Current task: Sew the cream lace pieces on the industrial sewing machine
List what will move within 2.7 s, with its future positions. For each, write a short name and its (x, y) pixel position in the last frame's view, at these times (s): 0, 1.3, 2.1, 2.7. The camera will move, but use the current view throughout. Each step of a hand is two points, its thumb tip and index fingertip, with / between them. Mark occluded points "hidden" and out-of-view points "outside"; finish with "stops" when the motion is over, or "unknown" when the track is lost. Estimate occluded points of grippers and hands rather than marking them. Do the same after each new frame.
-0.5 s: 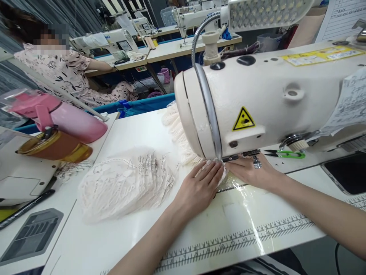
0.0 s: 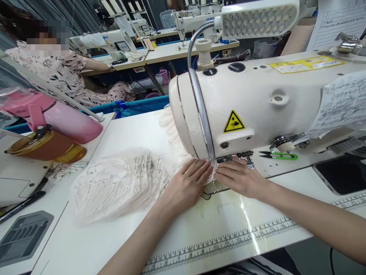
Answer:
cream lace piece: (210, 173) (211, 167) (209, 164) (206, 163)
left hand: (206, 181)/(215, 168) (213, 179)/(216, 165) (214, 181)/(218, 168) (213, 178)/(215, 164)
right hand: (225, 172)/(215, 176) (231, 164)/(219, 167) (222, 174)/(220, 167) (221, 174)/(216, 162)

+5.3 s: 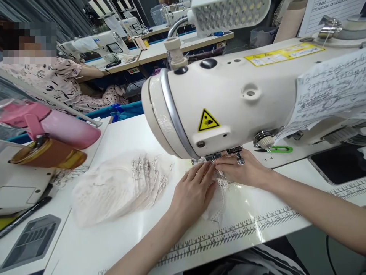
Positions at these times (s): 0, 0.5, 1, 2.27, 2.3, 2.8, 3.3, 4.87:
cream lace piece: (216, 197) (214, 190) (216, 185) (213, 178) (213, 178) (212, 181) (209, 180) (210, 176)
left hand: (215, 184)/(216, 166) (212, 176)/(213, 162) (215, 181)/(214, 162) (196, 177)/(208, 176) (196, 177)/(208, 176) (202, 181)/(215, 168) (197, 184)/(213, 167) (202, 180)/(212, 169)

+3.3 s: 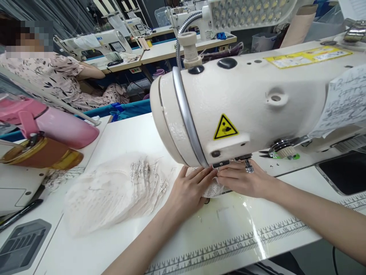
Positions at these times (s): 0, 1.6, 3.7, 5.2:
cream lace piece: (213, 186) (214, 182) (216, 176) (207, 176)
left hand: (199, 190)/(218, 173) (206, 186)/(216, 174) (211, 181)/(216, 172) (208, 187)/(208, 190)

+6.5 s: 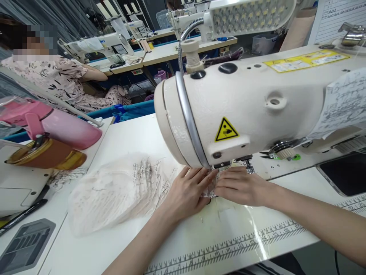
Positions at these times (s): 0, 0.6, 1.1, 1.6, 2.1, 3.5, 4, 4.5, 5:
cream lace piece: (211, 183) (215, 184) (214, 184) (212, 175) (211, 175) (196, 166) stops
left hand: (206, 191)/(218, 172) (212, 189)/(219, 169) (215, 190)/(220, 169) (213, 187)/(218, 178) (208, 181)/(212, 178) (211, 180)/(215, 166) stops
right hand: (222, 187)/(218, 193) (228, 178)/(224, 186) (232, 172)/(226, 178) (230, 173)/(223, 178) (227, 173)/(221, 179) (224, 168)/(217, 161) (223, 175)/(217, 168) stops

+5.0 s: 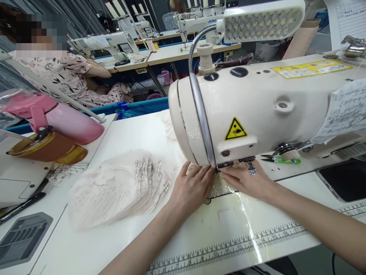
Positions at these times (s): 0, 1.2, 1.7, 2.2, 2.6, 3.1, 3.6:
cream lace piece: (198, 166) (190, 159) (189, 165) stops
cream lace piece: hidden hidden (129, 186) outside (142, 221) (210, 210) (213, 201)
left hand: (210, 178)/(215, 167) (205, 178)/(208, 168) (116, 193)/(124, 192) outside (128, 191)/(130, 186) (219, 189)/(219, 182) (175, 233)/(176, 209)

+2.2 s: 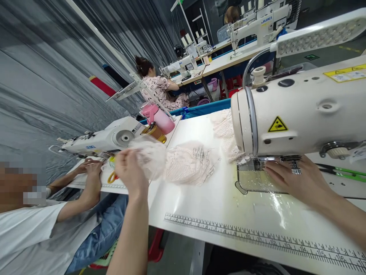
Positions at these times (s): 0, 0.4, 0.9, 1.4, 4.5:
cream lace piece: (148, 157) (206, 175) (247, 195) (249, 190) (254, 196)
left hand: (136, 152)/(141, 149) (202, 155)/(200, 155) (256, 179)/(257, 174) (217, 201)/(219, 185) (261, 184)/(260, 164)

